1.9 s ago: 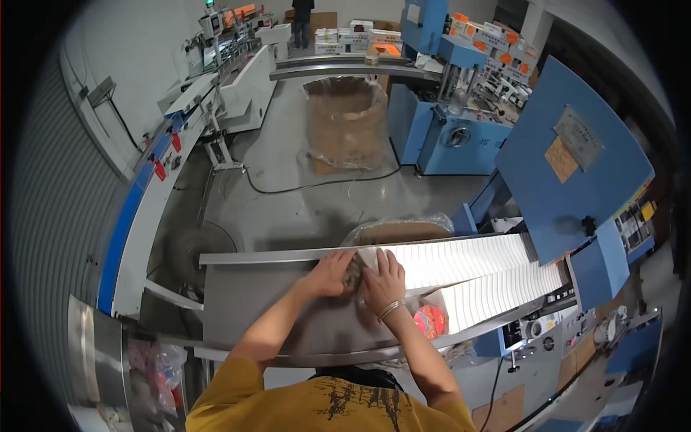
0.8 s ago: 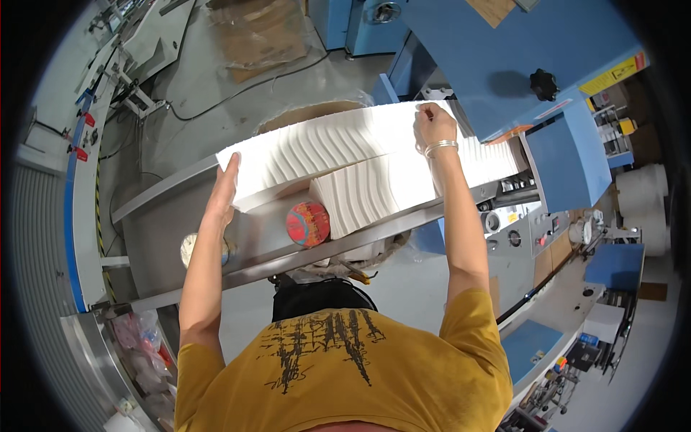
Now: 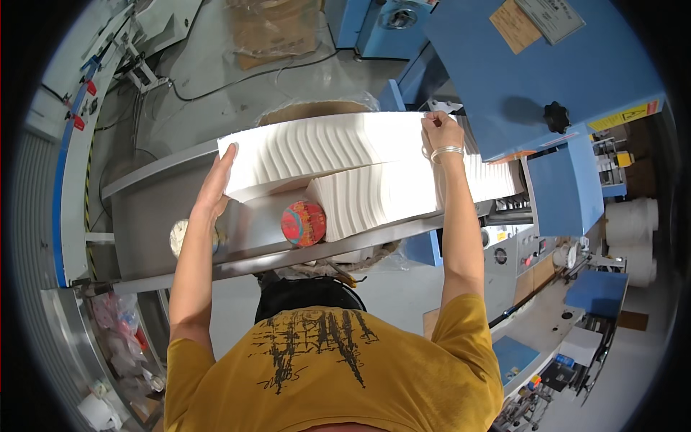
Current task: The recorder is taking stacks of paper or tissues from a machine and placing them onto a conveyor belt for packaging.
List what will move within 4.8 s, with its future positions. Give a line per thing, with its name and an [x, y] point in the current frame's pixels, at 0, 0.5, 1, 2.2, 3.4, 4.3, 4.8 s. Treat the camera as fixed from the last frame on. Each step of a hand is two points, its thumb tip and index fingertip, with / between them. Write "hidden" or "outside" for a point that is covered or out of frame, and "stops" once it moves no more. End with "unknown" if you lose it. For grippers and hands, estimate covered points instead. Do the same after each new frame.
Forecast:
long row of white folded napkins: [327, 149] [327, 150] [325, 150] [309, 146] [195, 185] [221, 178] [222, 181]
metal can weight with pale top: [191, 238] [191, 238] [191, 238] [191, 238] [191, 238] [175, 251] [375, 140]
left hand: [231, 144]/[238, 147] [231, 145]/[239, 147] [234, 144]/[240, 146] [253, 142]/[240, 145] [143, 186]/[151, 174] [150, 183]/[157, 170] [145, 188]/[151, 178]
right hand: [425, 120]/[428, 119] [425, 121]/[427, 122] [421, 123]/[421, 119] [385, 121]/[400, 131] [242, 163]/[283, 153] [176, 263]/[174, 228] [374, 133]/[397, 112]

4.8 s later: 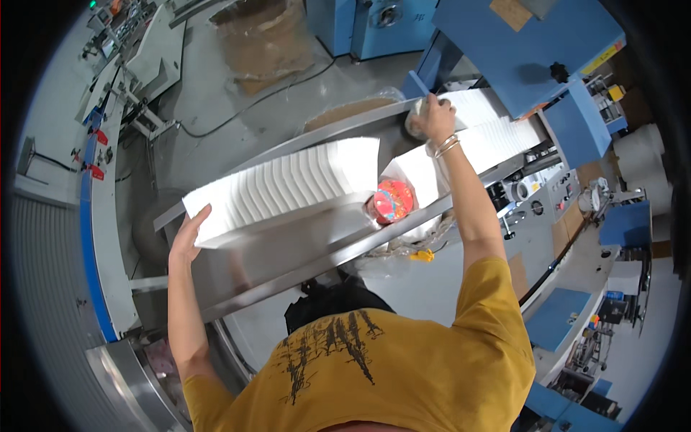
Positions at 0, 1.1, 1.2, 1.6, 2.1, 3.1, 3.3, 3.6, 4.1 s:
long row of white folded napkins: [286, 187] [238, 214] [243, 213] [249, 214] [224, 226] [144, 395] [143, 395] [139, 401] [137, 398]
left hand: [207, 208]/[205, 201] [168, 233]/[177, 226] [184, 231]/[188, 226] [210, 233]/[206, 224] [188, 265]/[182, 246] [149, 422]/[165, 421] [155, 421]/outside [134, 402]/[133, 416] [122, 360]/[116, 367]
right hand: [418, 115]/[432, 94] [313, 161]/[318, 164] [311, 167]/[309, 172] [300, 187]/[303, 182] [290, 191]/[274, 176] [122, 366]/[122, 360] [119, 366]/[122, 358] [113, 352]/[119, 350] [120, 349]/[121, 349]

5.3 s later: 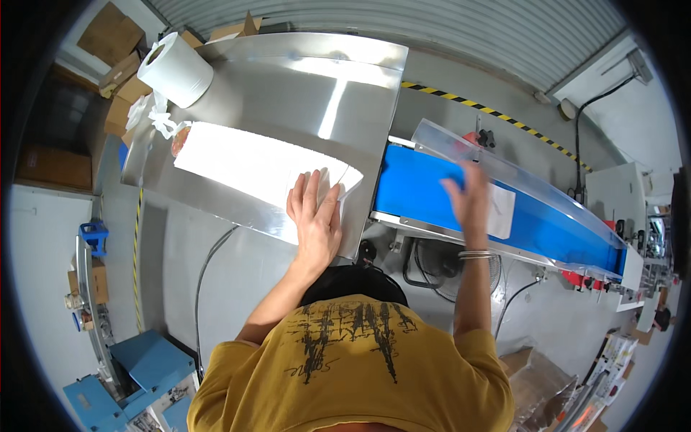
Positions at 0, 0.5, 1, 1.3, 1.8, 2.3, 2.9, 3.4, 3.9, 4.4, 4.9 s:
long row of white folded napkins: [265, 164] [262, 163] [259, 159] [259, 160] [251, 160] [246, 157] [247, 158] [242, 156] stops
small white napkin stack: hidden [433, 190] [606, 254] [606, 254] [606, 254] [606, 254] [606, 254] hidden hidden hidden hidden
small white napkin stack: hidden hidden [348, 193] [448, 188] [595, 244] [595, 244] [595, 244] [595, 244] hidden hidden hidden
small white napkin stack: hidden hidden hidden hidden [336, 186] [603, 253] [603, 253] [603, 253] [603, 253] [603, 253] hidden
small white napkin stack: hidden hidden hidden hidden hidden [262, 175] [449, 192] [561, 234] stops
small white napkin stack: hidden hidden hidden hidden hidden hidden hidden [382, 180] [495, 204] stops
small white napkin stack: hidden hidden hidden hidden hidden hidden hidden hidden [312, 172] [451, 188] [520, 212]
left hand: [332, 207]/[338, 189] [323, 198]/[322, 178] [328, 203]/[327, 185] [316, 196]/[316, 179] [316, 196]/[311, 176] [311, 196]/[315, 184] [302, 190]/[305, 173] [294, 185]/[291, 165] [298, 190]/[302, 175] [288, 184]/[290, 166] [280, 179]/[276, 160]
right hand: [444, 186]/[458, 167] [450, 172]/[455, 179] [365, 190]/[366, 167] [469, 180]/[478, 185] [375, 177]/[376, 165] [374, 190]/[381, 156] [455, 182]/[477, 171] [405, 168]/[414, 167] [332, 186]/[330, 155] [458, 173]/[478, 173] [388, 162]/[395, 164]

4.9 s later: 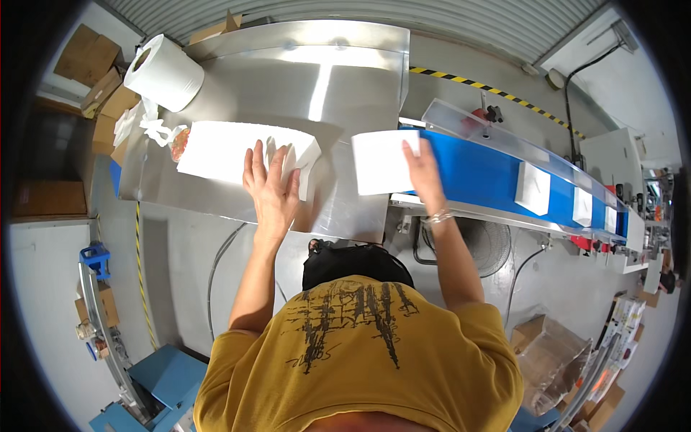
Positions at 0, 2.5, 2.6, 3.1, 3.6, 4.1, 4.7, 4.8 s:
long row of white folded napkins: [248, 153] [235, 152] [238, 150] [233, 152] [227, 149] stops
small white napkin stack: [385, 162] [608, 217] [608, 217] hidden hidden hidden hidden hidden
small white napkin stack: hidden [423, 157] [437, 162] [479, 168] stops
small white napkin stack: hidden hidden hidden [321, 152] [522, 179] stops
small white napkin stack: hidden hidden hidden hidden [108, 153] [433, 159] [483, 141] [483, 141]
small white napkin stack: hidden hidden hidden hidden hidden hidden [348, 153] [396, 153]
left hand: [296, 174]/[291, 155] [270, 171]/[269, 153] [272, 171]/[272, 154] [263, 167]/[258, 147] [268, 172]/[270, 156] [256, 168]/[256, 153] [248, 163]/[243, 146] [247, 163]/[244, 147]
right hand: [401, 147]/[407, 149] [454, 152]/[466, 153] [460, 150]/[477, 150] [377, 144]/[378, 137] [314, 159]/[314, 131] [457, 157]/[468, 152] [397, 140]/[388, 135] [436, 146]/[430, 141]

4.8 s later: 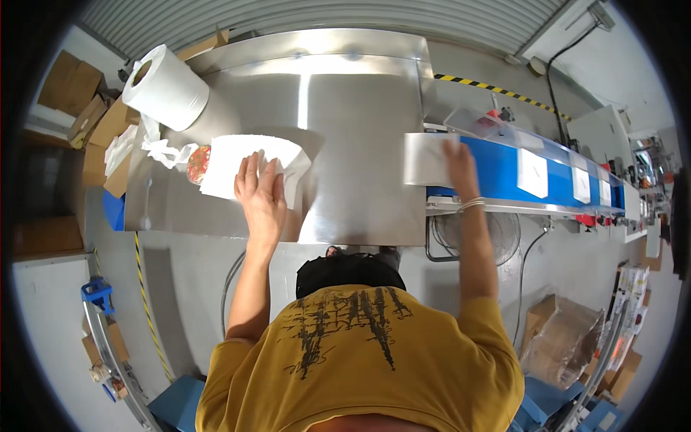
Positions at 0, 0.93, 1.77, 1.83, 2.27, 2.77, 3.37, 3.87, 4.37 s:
long row of white folded napkins: [255, 167] [249, 164] [245, 164] [245, 163] [239, 165] [241, 162] [239, 156] [243, 158] [238, 154]
small white napkin stack: [430, 159] [576, 172] [576, 172] [576, 172] [576, 172] [576, 172] hidden hidden hidden
small white napkin stack: hidden [460, 163] [540, 172] [540, 172] [540, 172] [540, 172] [540, 172] [540, 172] hidden
small white napkin stack: hidden hidden [397, 155] [428, 156] [571, 177] stops
small white napkin stack: hidden hidden hidden hidden [241, 148] [440, 155] [505, 153] stops
small white napkin stack: hidden hidden hidden hidden hidden hidden [220, 141] [465, 158] [605, 180]
left hand: [278, 179]/[274, 162] [272, 179]/[271, 160] [259, 177]/[254, 157] [258, 176]/[256, 158] [263, 181]/[267, 170] [251, 177]/[250, 160] [257, 174]/[244, 154] [247, 176]/[246, 159] [248, 177]/[217, 154]
right hand: [455, 148]/[448, 144] [465, 154]/[474, 154] [440, 141]/[428, 139] [451, 149]/[456, 144] [310, 171]/[304, 140] [462, 164]/[458, 145] [296, 159]/[295, 139] [474, 146]/[494, 143] [297, 154]/[297, 144]

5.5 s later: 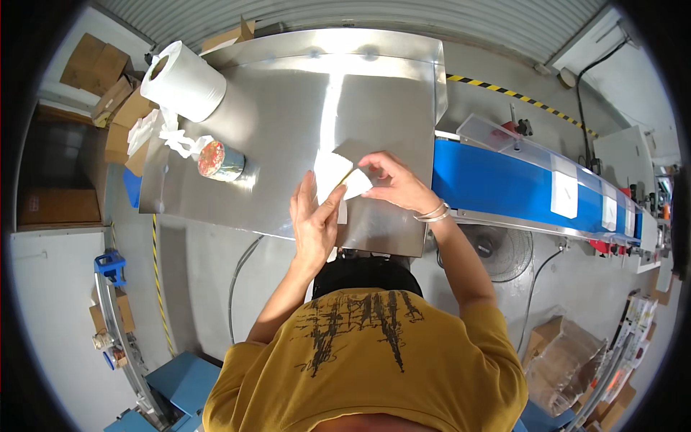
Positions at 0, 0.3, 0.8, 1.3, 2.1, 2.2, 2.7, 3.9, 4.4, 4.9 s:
long row of white folded napkins: [330, 175] [327, 172] [347, 187] [341, 186] [334, 175] [347, 188] [339, 181] hidden hidden hidden
small white napkin stack: [356, 184] [418, 185] [542, 188] [622, 223] [622, 223] [622, 223] hidden hidden hidden hidden
small white napkin stack: hidden hidden hidden hidden hidden hidden [356, 188] [551, 191] [599, 209] [599, 209]
small white napkin stack: hidden hidden hidden hidden hidden hidden hidden [355, 192] [477, 194] [570, 191]
left hand: [334, 207]/[342, 186] [326, 201]/[322, 175] [336, 211]/[340, 190] [336, 210]/[342, 192] [328, 206]/[334, 176] [332, 210]/[338, 181] [333, 212]/[346, 185] [341, 201]/[338, 182] [471, 181]/[467, 165] [432, 204]/[435, 184]
right hand: [366, 193]/[362, 165] [398, 175]/[399, 166] [541, 172]/[560, 170] [360, 198]/[361, 169] [352, 196]/[347, 164] [356, 202]/[350, 168] [362, 201]/[359, 174] [555, 178]/[569, 178] [494, 181]/[490, 179] [574, 192]/[585, 194]

